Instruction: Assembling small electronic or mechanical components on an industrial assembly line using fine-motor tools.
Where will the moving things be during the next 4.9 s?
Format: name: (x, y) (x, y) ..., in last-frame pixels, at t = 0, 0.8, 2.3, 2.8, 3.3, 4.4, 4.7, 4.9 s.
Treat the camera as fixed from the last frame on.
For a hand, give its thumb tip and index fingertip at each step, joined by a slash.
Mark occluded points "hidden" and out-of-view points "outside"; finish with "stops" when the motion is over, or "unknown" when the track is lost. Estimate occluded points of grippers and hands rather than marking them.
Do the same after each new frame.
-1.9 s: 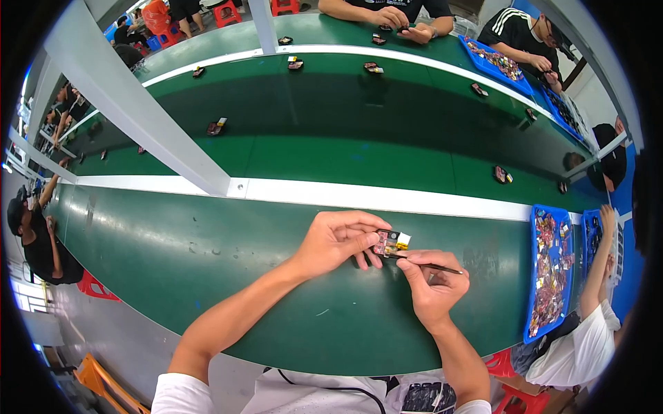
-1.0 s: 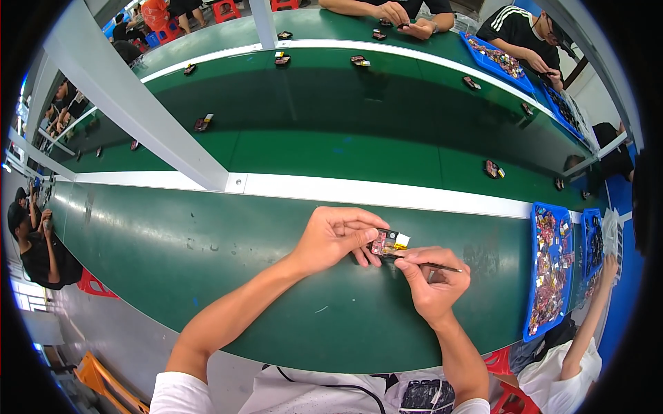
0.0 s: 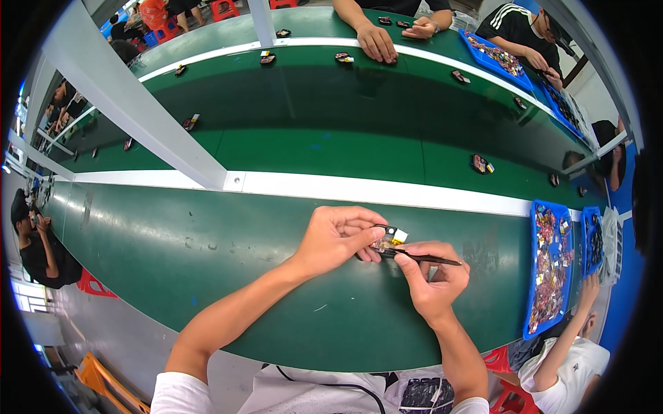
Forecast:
black tweezers: (427, 259) (434, 267) (448, 268) (458, 258) (447, 262) (471, 244) stops
small black electronic module with battery: (387, 240) hidden (454, 245) (425, 138) (369, 135) stops
small black electronic module with battery: (481, 164) (481, 164) (481, 164) (481, 164) (481, 164) (445, 237) stops
right hand: (399, 254)/(411, 250) (402, 258)/(413, 256) (428, 257)/(433, 260) (441, 252)/(454, 251) (435, 255)/(445, 256) (453, 246)/(460, 241) (458, 241)/(466, 238) (458, 242)/(467, 239)

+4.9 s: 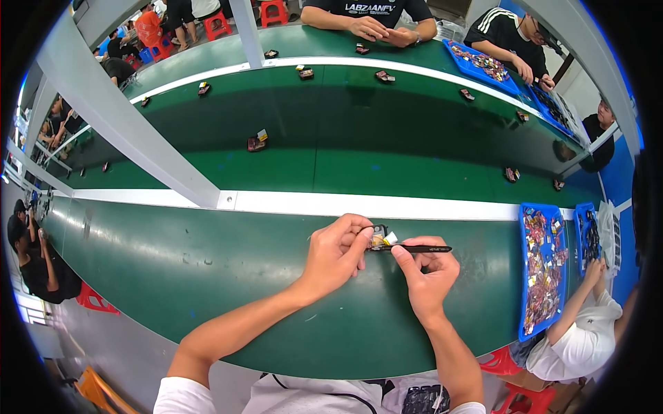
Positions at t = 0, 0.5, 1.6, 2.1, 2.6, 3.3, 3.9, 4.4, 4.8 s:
black tweezers: (418, 248) (421, 248) (428, 245) (431, 256) (434, 258) (436, 261) (434, 263) (440, 261) (433, 263)
small black electronic module with battery: (380, 238) (384, 237) (389, 242) (394, 243) stops
left hand: (368, 233)/(369, 228) (372, 234)/(374, 228) (378, 233)/(383, 229) (382, 233)/(389, 231) (384, 231)/(392, 229) (390, 230)/(397, 230) (392, 229)/(398, 229) (399, 237)/(402, 227) (398, 241)/(399, 232)
right hand: (398, 247)/(407, 243) (401, 246)/(410, 243) (405, 246)/(413, 243) (405, 254)/(413, 251) (407, 254)/(415, 252) (413, 257)/(423, 252) (409, 258)/(419, 254) stops

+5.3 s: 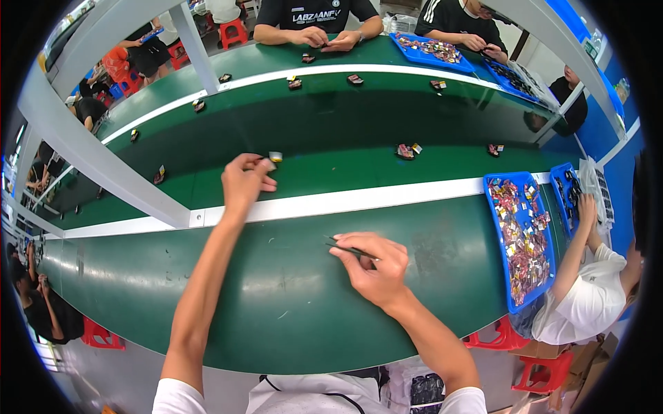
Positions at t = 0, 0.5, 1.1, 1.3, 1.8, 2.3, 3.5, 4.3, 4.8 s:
black tweezers: (353, 250) (346, 263) (348, 261) (361, 255) (372, 236) (373, 236) (379, 238) (377, 248) (375, 247)
small black electronic module with battery: (269, 161) (233, 160) stops
small black electronic module with battery: (407, 151) (407, 151) (377, 162) (345, 191) (322, 233) (331, 234) stops
left hand: (267, 162)/(266, 161) (355, 142)/(354, 141) (372, 151)/(364, 158) (338, 180)/(332, 184) (323, 226)/(322, 223) (331, 229)/(329, 224) stops
right hand: (339, 247)/(345, 244) (333, 258)/(338, 256) (335, 259)/(341, 256) (343, 255)/(350, 250) (354, 240)/(362, 234) (357, 238)/(364, 233) (359, 241)/(367, 236) (353, 245)/(361, 243) (351, 247)/(359, 244)

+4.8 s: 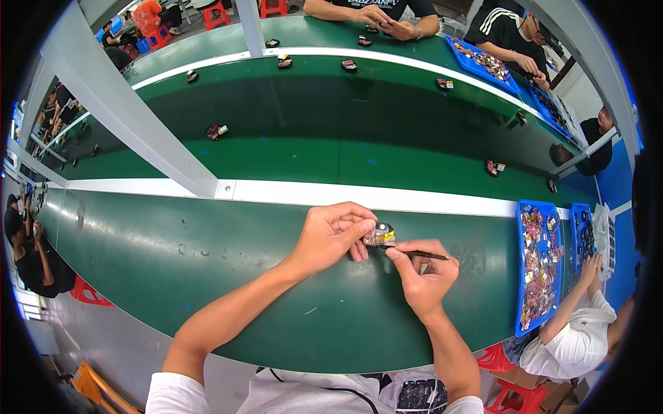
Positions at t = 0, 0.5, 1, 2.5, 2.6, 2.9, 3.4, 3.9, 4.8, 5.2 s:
black tweezers: (418, 254) (411, 255) (411, 257) (400, 259) (398, 259) (391, 261) (386, 257) (376, 260) (369, 258) (368, 261)
small black electronic module with battery: (380, 235) (378, 233) (378, 232) (376, 238) (375, 238) (370, 241) (359, 221) (298, 132) (256, 132) (256, 132)
small black electronic module with battery: (494, 168) (494, 168) (494, 168) (494, 168) (494, 168) (494, 168) (494, 168) (494, 168) (494, 168) (462, 170)
left hand: (370, 222)/(374, 221) (368, 221)/(373, 220) (374, 235)/(376, 223) (373, 228)/(371, 225) (370, 228)/(369, 224) (365, 232)/(366, 227) (356, 213)/(354, 208) (297, 126)/(295, 124) (366, 140)/(367, 138) (412, 151)/(403, 152)
right hand: (392, 249)/(402, 247) (387, 251)/(395, 247) (386, 251)/(394, 249) (381, 252)/(386, 253) (380, 253)/(386, 253) (377, 255)/(383, 257) (373, 253)/(383, 250) (363, 253)/(371, 251) (356, 259)/(363, 259) (356, 259)/(363, 257)

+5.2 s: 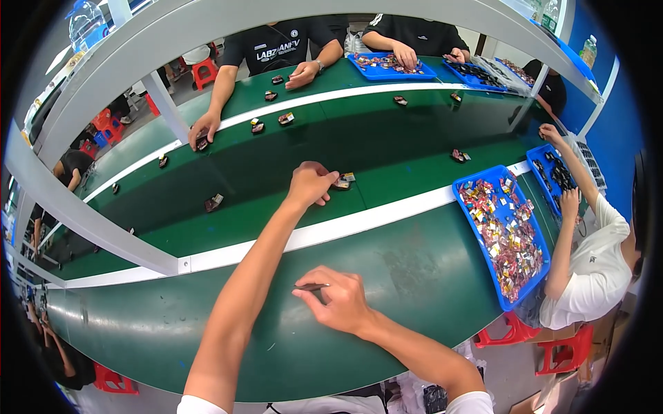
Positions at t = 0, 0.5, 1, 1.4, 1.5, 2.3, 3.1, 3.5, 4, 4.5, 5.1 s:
black tweezers: (312, 287) (311, 287) (312, 286) (330, 271) (336, 266) (344, 261) (341, 262) (339, 262) (342, 272) stops
small black electronic module with battery: (342, 181) (336, 186) (313, 202) (273, 266) (272, 267) (272, 266) (273, 269) stops
left hand: (335, 174)/(329, 178) (333, 177)/(326, 179) (307, 192)/(303, 197) (288, 254)/(292, 254) (291, 257)/(294, 256) (295, 262)/(298, 257) (298, 266)/(301, 257) stops
right hand: (301, 289)/(305, 285) (300, 289)/(305, 286) (300, 289)/(306, 286) (311, 279)/(315, 274) (315, 274)/(319, 268) (325, 265)/(331, 259) (323, 267)/(326, 261) (321, 268)/(325, 263) (317, 275)/(323, 272) stops

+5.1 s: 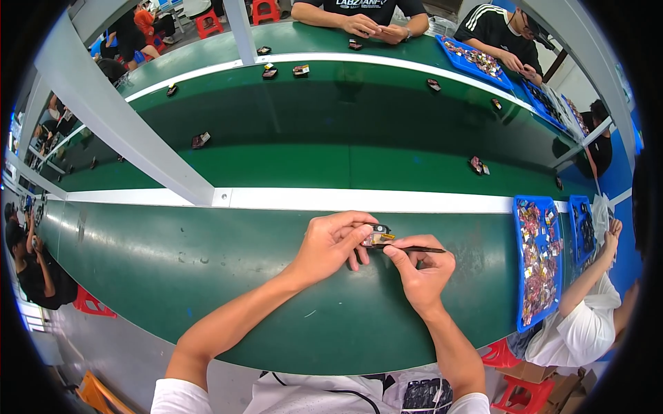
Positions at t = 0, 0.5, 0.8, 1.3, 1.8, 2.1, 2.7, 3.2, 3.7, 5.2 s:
black tweezers: (415, 248) (415, 249) (414, 246) (410, 255) (409, 259) (404, 262) (399, 251) (379, 256) (379, 253) (412, 238)
small black electronic module with battery: (377, 236) (377, 236) (377, 237) (376, 236) (374, 236) (373, 237) (304, 146) (268, 142) stops
small black electronic module with battery: (478, 166) (478, 166) (478, 166) (478, 166) (478, 166) (478, 166) (478, 166) (478, 166) (470, 167) (375, 229)
left hand: (368, 228)/(375, 224) (367, 227)/(374, 224) (367, 228)/(374, 225) (364, 226)/(373, 223) (372, 238)/(375, 226) (370, 239)/(374, 225) (312, 146)/(309, 140) (406, 140)/(403, 139) (422, 150)/(414, 151) (367, 226)/(369, 222)
right hand: (390, 245)/(395, 244) (388, 246)/(395, 244) (388, 246)/(395, 242) (383, 251)/(391, 247) (383, 252)/(390, 252) (382, 253)/(384, 253) (381, 247)/(390, 243) (369, 250)/(376, 249) (367, 249)/(375, 249) (391, 239)/(399, 235)

